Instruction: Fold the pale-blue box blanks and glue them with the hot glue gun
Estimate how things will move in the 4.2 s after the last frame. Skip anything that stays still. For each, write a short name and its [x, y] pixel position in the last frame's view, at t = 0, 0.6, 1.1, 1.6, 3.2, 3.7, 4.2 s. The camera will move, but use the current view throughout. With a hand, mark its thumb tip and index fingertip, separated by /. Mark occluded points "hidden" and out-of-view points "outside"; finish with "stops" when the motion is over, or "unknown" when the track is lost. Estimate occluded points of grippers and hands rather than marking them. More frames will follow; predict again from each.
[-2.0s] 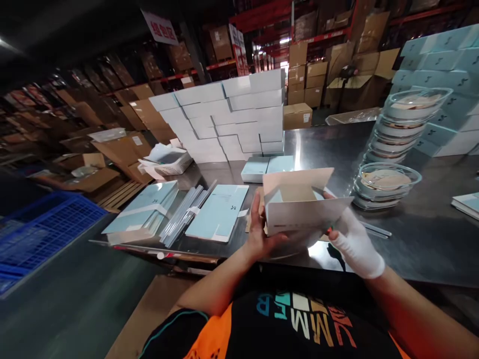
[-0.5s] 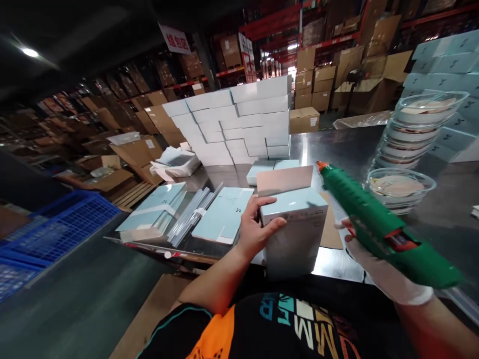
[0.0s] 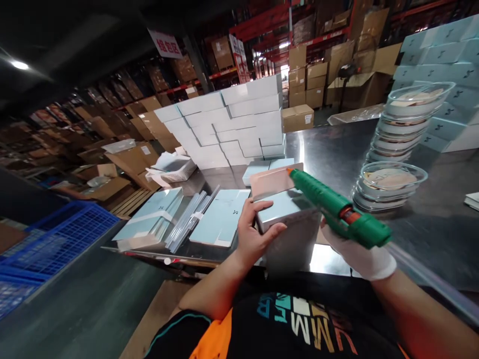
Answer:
pale-blue carton: [286, 219] [295, 228] [298, 236] [299, 234] [306, 214] [287, 228] [301, 223]
green hot glue gun: [337, 209] [302, 202] stops
clear oval plastic case: [391, 178] [391, 178] [391, 178] [391, 178] [441, 180] [350, 212] [297, 218]
left hand: [285, 223]/[271, 204] [279, 219]/[273, 202] [285, 233]/[275, 209] [291, 236]/[295, 216] [291, 230]/[277, 206] [286, 246]/[275, 219] [294, 251]/[282, 224]
right hand: [318, 221]/[325, 228] [332, 196]/[324, 191] [318, 229]/[316, 217] [317, 232]/[306, 215] outside/[468, 183] [382, 177]/[372, 187] [322, 238]/[331, 205]

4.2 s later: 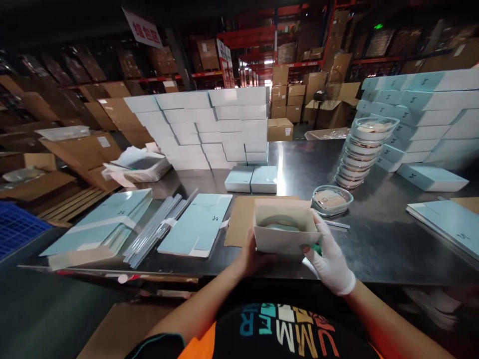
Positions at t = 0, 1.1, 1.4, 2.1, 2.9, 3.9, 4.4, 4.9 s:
pale-blue carton: [284, 229] [265, 228] [274, 227] [266, 230] [266, 237] [272, 247] [271, 248] [263, 248]
green hot glue gun: [317, 248] [315, 215] [318, 216] [325, 218] [279, 224] stops
left hand: [276, 257]/[265, 230] [252, 226]/[247, 215] [265, 227]/[256, 214] [258, 232]/[249, 219] [250, 244]/[248, 227] [265, 269]/[275, 241] [263, 271]/[275, 246] [256, 269]/[241, 239]
right hand: [305, 244]/[313, 212] [316, 235]/[319, 225] unknown

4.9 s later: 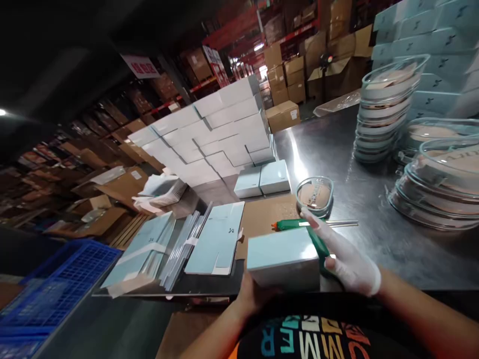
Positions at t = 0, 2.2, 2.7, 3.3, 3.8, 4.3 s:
pale-blue carton: [283, 259] [245, 181] stops
pale-blue carton: [216, 237] [272, 252] [268, 254] [259, 286] [247, 292] [248, 264]
left hand: [278, 285]/[258, 251] [256, 275]/[260, 229] [256, 280]/[256, 272] [230, 294]/[233, 308] [225, 291]/[219, 301] [220, 263]/[222, 270]
right hand: [322, 255]/[306, 217] [308, 256]/[290, 204] [314, 232]/[326, 194] [334, 276]/[313, 268] [343, 259]/[322, 243] [351, 246]/[334, 248]

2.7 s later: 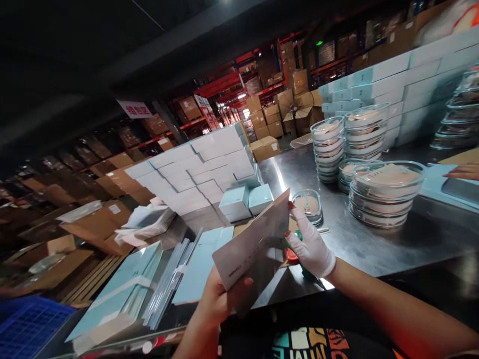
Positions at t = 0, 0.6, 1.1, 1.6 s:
pale-blue carton: [253, 249] [249, 264] [242, 271] [243, 257]
left hand: [246, 274]/[246, 274] [226, 284]/[228, 296] [222, 281]/[215, 297] [216, 263]/[217, 273]
right hand: [287, 233]/[290, 202] [295, 252]/[279, 244] [301, 241]/[287, 232] [303, 231]/[294, 235]

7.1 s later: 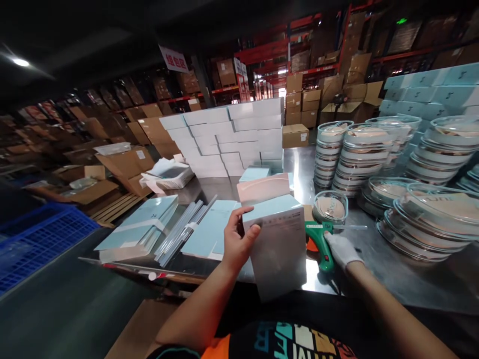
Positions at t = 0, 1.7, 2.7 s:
pale-blue carton: [275, 239] [255, 200] [288, 240]
clear oval plastic case: [330, 208] [333, 214] [293, 230]
left hand: [259, 223]/[251, 210] [238, 203]/[214, 173] [276, 267]/[264, 244]

